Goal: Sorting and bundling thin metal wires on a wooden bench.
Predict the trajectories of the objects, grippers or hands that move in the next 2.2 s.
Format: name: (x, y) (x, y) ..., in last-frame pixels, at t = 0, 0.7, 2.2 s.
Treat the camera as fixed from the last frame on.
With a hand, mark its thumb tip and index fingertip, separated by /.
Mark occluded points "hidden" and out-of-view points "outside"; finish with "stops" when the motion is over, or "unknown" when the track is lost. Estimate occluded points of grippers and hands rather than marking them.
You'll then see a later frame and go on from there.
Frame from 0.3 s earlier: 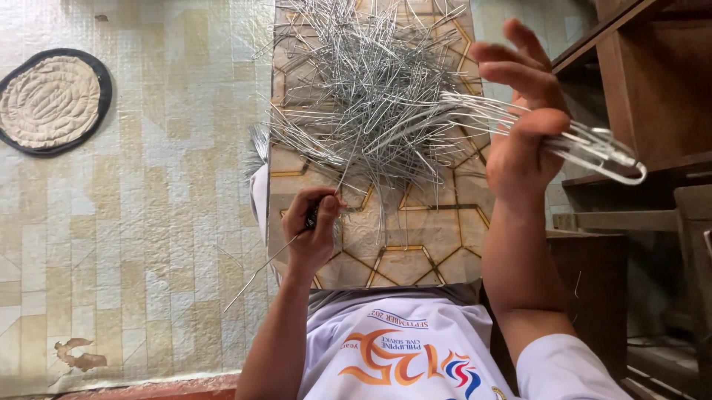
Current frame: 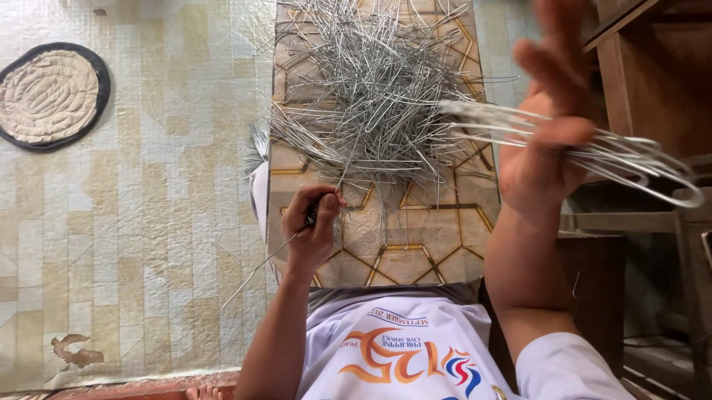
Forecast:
bundle of bent metal wires: (570, 148) (408, 174) (440, 179)
single long thin wire: (297, 233) (311, 226) (322, 225)
small black hand tool: (311, 214) (320, 212) (331, 217)
left hand: (331, 196)/(336, 192) (339, 194)/(345, 190) (357, 205)/(364, 202)
right hand: (577, 128)/(506, 56) (399, 161)/(389, 157) (432, 179)/(428, 211)

